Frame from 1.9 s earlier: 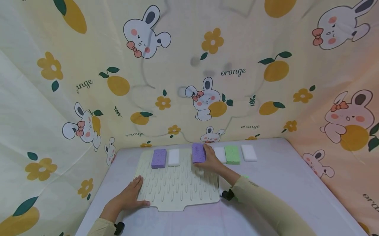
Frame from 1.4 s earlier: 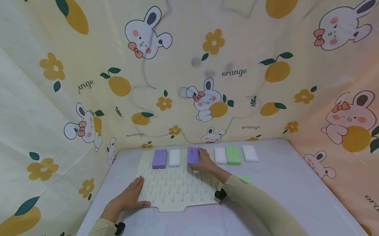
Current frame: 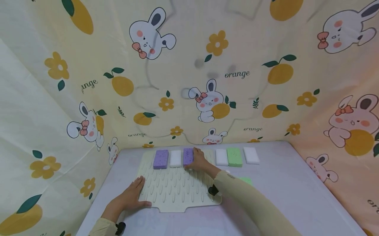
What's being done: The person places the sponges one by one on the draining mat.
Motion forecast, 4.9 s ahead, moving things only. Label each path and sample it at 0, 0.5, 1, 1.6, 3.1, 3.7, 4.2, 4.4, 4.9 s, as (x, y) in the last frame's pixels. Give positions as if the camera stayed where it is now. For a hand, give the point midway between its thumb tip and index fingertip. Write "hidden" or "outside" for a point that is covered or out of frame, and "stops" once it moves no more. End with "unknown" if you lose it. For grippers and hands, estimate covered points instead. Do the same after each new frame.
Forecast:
right hand: (193, 157) (193, 157) (193, 157) (199, 156) (225, 155) (240, 158) (249, 157) (252, 155) (256, 155)

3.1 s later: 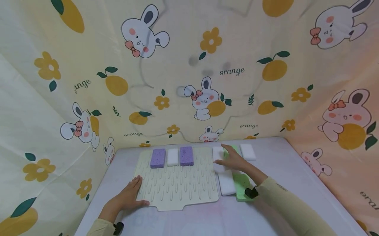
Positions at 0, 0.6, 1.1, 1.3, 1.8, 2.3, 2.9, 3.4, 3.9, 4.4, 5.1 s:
right hand: (222, 152) (236, 155) (245, 154) (249, 152) (252, 152) (253, 152) (252, 152) (252, 152) (251, 152) (251, 152) (251, 148)

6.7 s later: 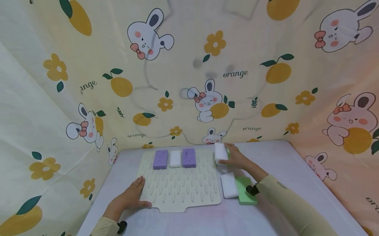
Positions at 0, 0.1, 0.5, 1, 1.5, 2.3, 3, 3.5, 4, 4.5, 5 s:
white sponge: (221, 153) (219, 153) (212, 154) (208, 155) (208, 155) (203, 156) stops
right hand: (225, 152) (224, 152) (217, 154) (213, 155) (213, 155) (208, 156) (208, 156) (208, 157) (210, 156) (214, 155) (219, 160)

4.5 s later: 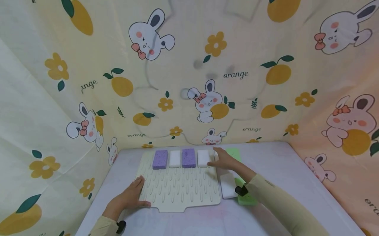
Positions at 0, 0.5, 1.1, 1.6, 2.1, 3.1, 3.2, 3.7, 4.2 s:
green sponge: (246, 197) (246, 197) (246, 197) (246, 197) (246, 197) (245, 190) (245, 190) (246, 189) (250, 186)
right hand: (214, 155) (218, 160) (226, 171) (235, 180) (242, 186) (249, 190) (249, 191) (250, 190) (254, 187)

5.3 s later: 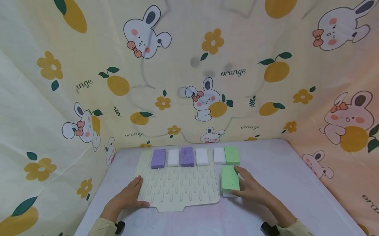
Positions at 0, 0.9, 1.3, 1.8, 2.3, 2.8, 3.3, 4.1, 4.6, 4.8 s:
green sponge: (230, 179) (208, 176) (200, 175) (188, 176) (177, 176) (168, 179) (162, 180) (155, 182) stops
right hand: (236, 178) (214, 175) (205, 175) (195, 174) (183, 174) (174, 177) (168, 179) (161, 180) stops

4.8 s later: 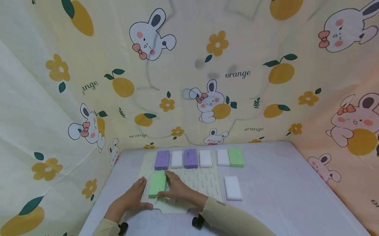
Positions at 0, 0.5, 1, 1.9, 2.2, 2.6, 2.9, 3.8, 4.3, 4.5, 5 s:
right hand: (165, 181) (174, 182) (188, 182) (211, 185) (221, 185) (231, 184) (235, 186) (238, 188) (239, 188) (239, 188) (234, 183)

